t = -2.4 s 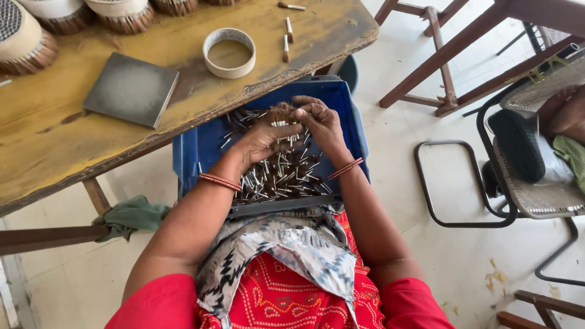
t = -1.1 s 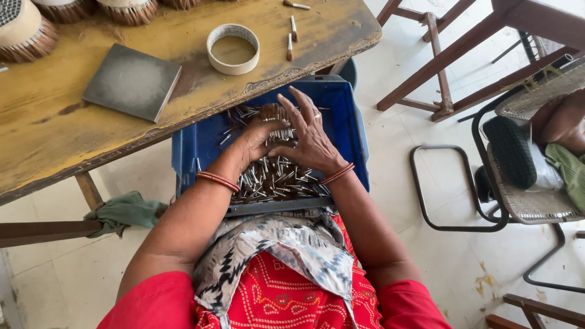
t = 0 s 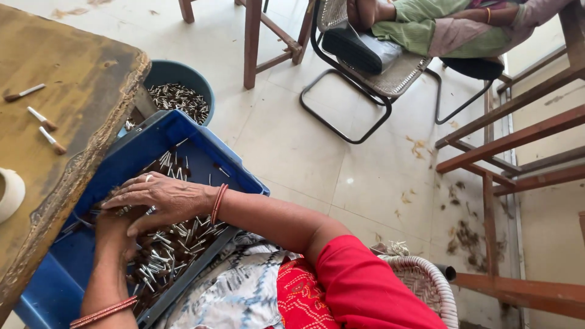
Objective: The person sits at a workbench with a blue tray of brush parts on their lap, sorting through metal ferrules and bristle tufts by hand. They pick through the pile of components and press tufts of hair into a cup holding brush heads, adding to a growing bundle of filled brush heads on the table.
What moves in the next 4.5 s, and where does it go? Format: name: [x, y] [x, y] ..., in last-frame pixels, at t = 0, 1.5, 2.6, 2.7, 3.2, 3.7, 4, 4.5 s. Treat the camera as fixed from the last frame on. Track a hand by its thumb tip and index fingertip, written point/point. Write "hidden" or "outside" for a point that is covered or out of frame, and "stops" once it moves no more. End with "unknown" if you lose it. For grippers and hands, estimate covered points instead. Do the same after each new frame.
large bundle of brown-bristled brush heads: [123, 203] [132, 200] hidden hidden [119, 233] [137, 240] [134, 231] [129, 214]
left hand: [149, 206]/[143, 191] [149, 200]/[146, 189] [134, 212]/[140, 202] [141, 215]/[150, 206] [141, 242]/[140, 221] [141, 231]/[144, 219] [154, 216]/[146, 206] [140, 210]/[114, 197]
right hand: [137, 236]/[101, 201] [262, 160]/[244, 154] [138, 247]/[76, 219] [136, 246]/[85, 223] [162, 247]/[117, 209] [123, 249]/[78, 221] [136, 245]/[90, 224] [119, 211]/[114, 193]

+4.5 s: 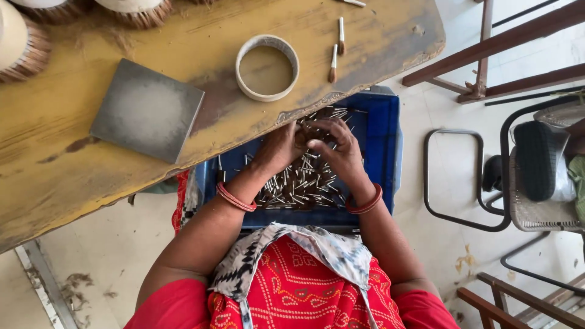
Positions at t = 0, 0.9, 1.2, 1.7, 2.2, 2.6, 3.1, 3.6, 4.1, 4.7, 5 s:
large bundle of brown-bristled brush heads: [302, 137] [282, 133] [276, 132] [330, 129] [317, 136] [326, 133] [330, 140] [307, 133] [277, 152] [258, 52] [262, 41]
left hand: [311, 142]/[305, 115] [306, 152]/[309, 139] [290, 141]/[289, 125] [314, 156]/[315, 147] [314, 134]/[309, 134] [322, 141]/[320, 130] [190, 226]/[191, 219] [100, 250]/[77, 234] [253, 192]/[255, 164] outside [144, 246]/[131, 231]
right hand: [311, 139]/[316, 119] [292, 161]/[296, 117] [292, 161]/[304, 121] [340, 105]/[335, 118] [326, 115]/[328, 125] [339, 109]/[329, 113] [336, 116]/[327, 121] [312, 97]/[305, 113] [283, 109]/[279, 127] [228, 58]/[238, 33] [241, 94]/[238, 14]

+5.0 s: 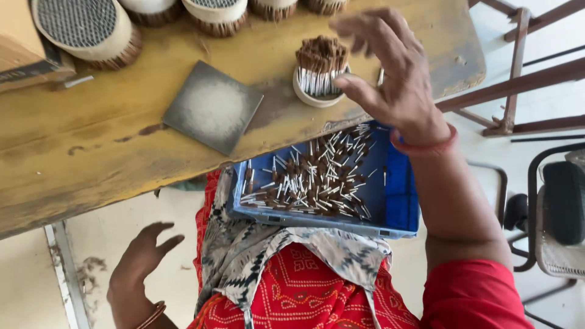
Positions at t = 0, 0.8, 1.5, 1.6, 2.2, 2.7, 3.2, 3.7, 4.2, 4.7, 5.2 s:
blue plastic tray: [326, 174] [331, 173] [323, 166] [337, 167] [338, 154] [335, 158] [338, 161] [333, 160] stops
left hand: [176, 237]/[166, 222] [255, 184]/[242, 160] [250, 181]/[244, 167] [257, 185]/[252, 172] [261, 176]/[248, 154] [255, 181]/[237, 157] [261, 185]/[244, 158] [318, 192]/[324, 176] [346, 162]/[358, 113] [340, 142]/[343, 139] [359, 138]/[357, 137]
right hand: [321, 101]/[331, 41] [296, 207]/[276, 190] [299, 155]/[289, 145] [329, 144]/[323, 132] [268, 159]/[259, 148] [324, 137]/[319, 125] [328, 184]/[313, 175] [370, 181]/[361, 173] [360, 166]/[371, 120] [353, 151]/[353, 137] [348, 151]/[358, 136]

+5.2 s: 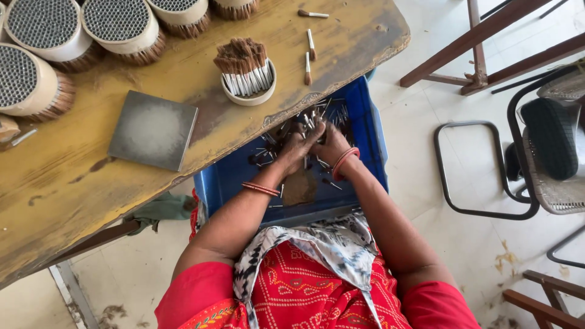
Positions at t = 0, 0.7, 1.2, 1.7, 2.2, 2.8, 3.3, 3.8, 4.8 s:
left hand: [317, 127]/[320, 126] [312, 158]/[314, 145] [304, 136]/[302, 126] [302, 132]/[308, 130] [310, 153]/[305, 138] [306, 144]/[303, 128] [301, 132]/[307, 129] [293, 125]/[301, 123] [306, 146]/[300, 129]
right hand: [313, 143]/[321, 125] [308, 152]/[303, 138] [301, 146]/[301, 129] [315, 138]/[310, 130] [300, 149]/[298, 130] [302, 138]/[302, 122] [306, 144]/[300, 132] [292, 164]/[295, 127] [303, 146]/[299, 133]

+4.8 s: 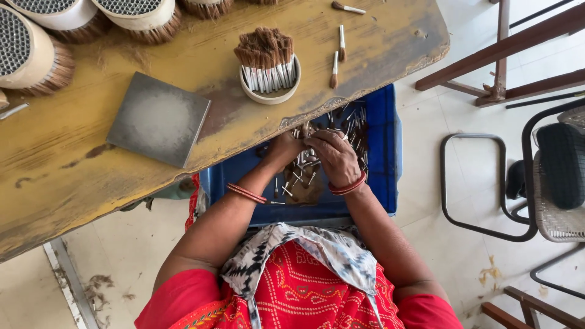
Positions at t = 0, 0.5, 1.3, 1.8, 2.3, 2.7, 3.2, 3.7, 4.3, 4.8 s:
left hand: [313, 145]/[309, 125] [316, 143]/[319, 137] [314, 143]/[313, 132] [321, 139]/[320, 128] [312, 142]/[314, 135] [314, 134]/[317, 128] [318, 154]/[318, 128] [315, 146]/[312, 124] [309, 126]/[313, 120] [309, 129]/[313, 124]
right hand: [313, 148]/[311, 134] [297, 162]/[307, 127] [310, 154]/[306, 144] [325, 153]/[320, 142] [313, 152]/[307, 138] [323, 145]/[322, 134] [302, 163]/[316, 119] [317, 142]/[319, 127] [313, 153]/[307, 141] [317, 150]/[312, 136]

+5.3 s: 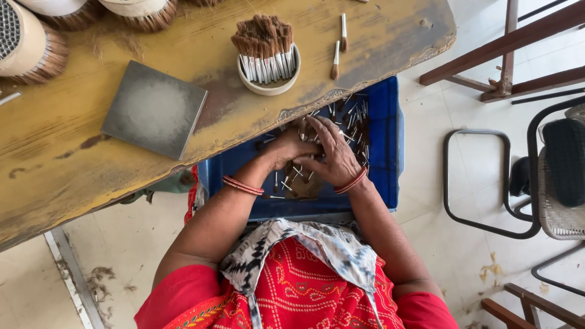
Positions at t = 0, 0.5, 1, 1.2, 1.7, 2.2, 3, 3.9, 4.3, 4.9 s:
left hand: [319, 152]/[322, 136] [314, 135]/[313, 122] [306, 120]/[311, 117] [315, 132]/[318, 124] [320, 143]/[314, 121] [313, 139]/[311, 121] [320, 157]/[325, 141] [316, 129]/[318, 120] [322, 149]/[325, 131] [307, 115]/[316, 115]
right hand: [303, 163]/[308, 117] [322, 144]/[316, 134] [316, 150]/[308, 141] [327, 135]/[325, 131] [316, 143]/[317, 124] [315, 145]/[317, 136] [297, 165]/[301, 122] [333, 131]/[332, 126] [326, 132]/[323, 128] [310, 146]/[311, 127]

